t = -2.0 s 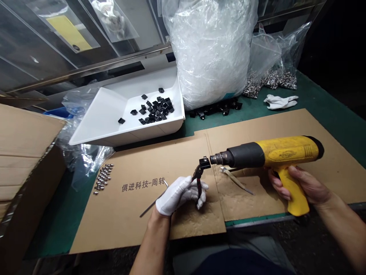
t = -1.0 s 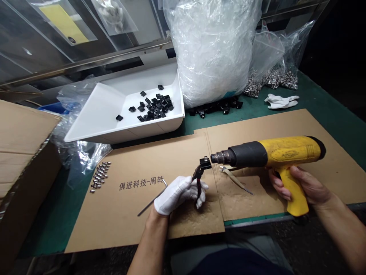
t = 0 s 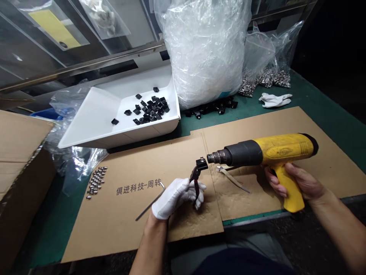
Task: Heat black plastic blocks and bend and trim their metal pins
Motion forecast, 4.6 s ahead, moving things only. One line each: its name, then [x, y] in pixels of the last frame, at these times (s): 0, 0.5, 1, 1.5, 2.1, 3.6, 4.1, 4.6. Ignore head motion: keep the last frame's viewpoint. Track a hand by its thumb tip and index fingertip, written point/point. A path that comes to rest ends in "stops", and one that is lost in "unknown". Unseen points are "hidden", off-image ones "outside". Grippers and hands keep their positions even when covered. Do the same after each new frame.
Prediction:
red and black pliers: [194, 180] [192, 177] [191, 176] [191, 176] [193, 181] [198, 185] stops
left hand: [189, 180]/[204, 191] [185, 178]/[204, 189] [184, 177]/[204, 186] [184, 177]/[203, 188] [186, 182]/[203, 193] [202, 192]/[198, 183] stops
right hand: [284, 165]/[272, 175] [284, 164]/[271, 170] [284, 165]/[272, 171] [283, 165]/[273, 172] [284, 168]/[275, 175] [289, 167]/[269, 170] stops

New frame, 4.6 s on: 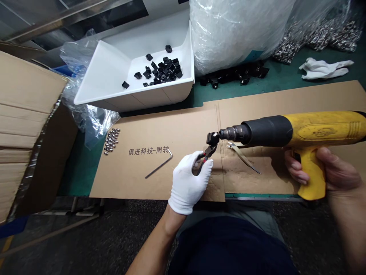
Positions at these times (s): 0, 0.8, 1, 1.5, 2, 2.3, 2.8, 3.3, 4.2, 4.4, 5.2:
red and black pliers: [205, 156] [206, 155] [207, 151] [208, 143] [209, 142] [209, 142] [209, 143] [208, 142] [209, 144] [209, 144] [206, 145]
black plastic block: [212, 139] [211, 138] [209, 135] [206, 131] [208, 131] [208, 131] [208, 131] [207, 132] [207, 133] [207, 134] [205, 135]
left hand: [209, 162]/[204, 154] [209, 161]/[204, 153] [209, 158]/[202, 148] [214, 147]/[203, 142] [216, 146]/[204, 142] [216, 146]/[203, 143] [216, 146]/[203, 143] [217, 146]/[203, 142] [218, 146]/[204, 143] [218, 146]/[204, 143] [216, 147]/[203, 148]
right hand: [319, 151]/[288, 149] [323, 151]/[289, 149] [323, 150]/[290, 149] [320, 146]/[290, 148] [320, 144]/[292, 147] [321, 144]/[292, 148] [320, 143]/[292, 148] stops

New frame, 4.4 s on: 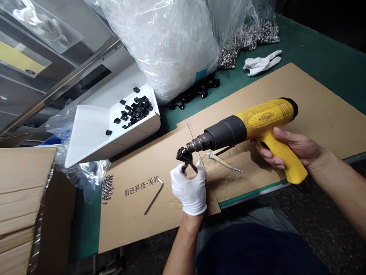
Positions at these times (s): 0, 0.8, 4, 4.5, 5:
yellow heat gun: [255, 121] [256, 122] hidden [274, 159] [269, 159]
red and black pliers: [189, 163] [187, 165] [187, 178] stops
black plastic block: [184, 155] [182, 157] [183, 189] stops
left hand: [197, 163]/[184, 164] [196, 164]/[185, 169] [189, 170]/[190, 180] stops

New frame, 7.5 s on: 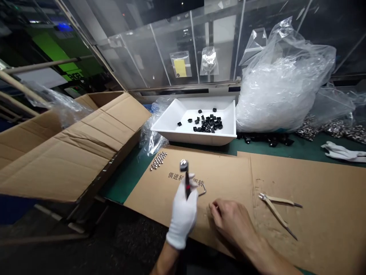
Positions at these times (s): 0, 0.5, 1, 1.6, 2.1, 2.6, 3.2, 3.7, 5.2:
red and black pliers: [187, 183] [191, 199] [195, 214] [226, 236] [229, 247] [226, 249] [228, 248] [230, 248] [233, 249]
black plastic block: [184, 165] [188, 181] [193, 198] [233, 218] [235, 230] [234, 232] [234, 231] [234, 231] [237, 232]
metal hex key: [202, 192] [209, 191] [216, 189] [267, 204] [251, 215] [241, 214] [240, 218] [242, 221] [245, 219]

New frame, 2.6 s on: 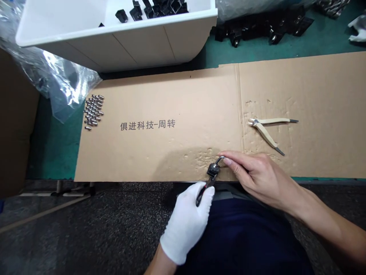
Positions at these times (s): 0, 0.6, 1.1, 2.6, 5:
red and black pliers: [205, 188] [208, 186] [210, 185] [213, 184] hidden
metal hex key: [221, 158] [220, 162] [221, 164] [225, 159] [165, 123]
left hand: [211, 189]/[212, 186] [212, 188]/[213, 187] [213, 188]/[217, 195] [216, 188]/[216, 190] unknown
right hand: [230, 164]/[218, 159] [228, 169]/[216, 163] [227, 169]/[217, 160] [230, 163]/[222, 158] [169, 124]/[174, 127]

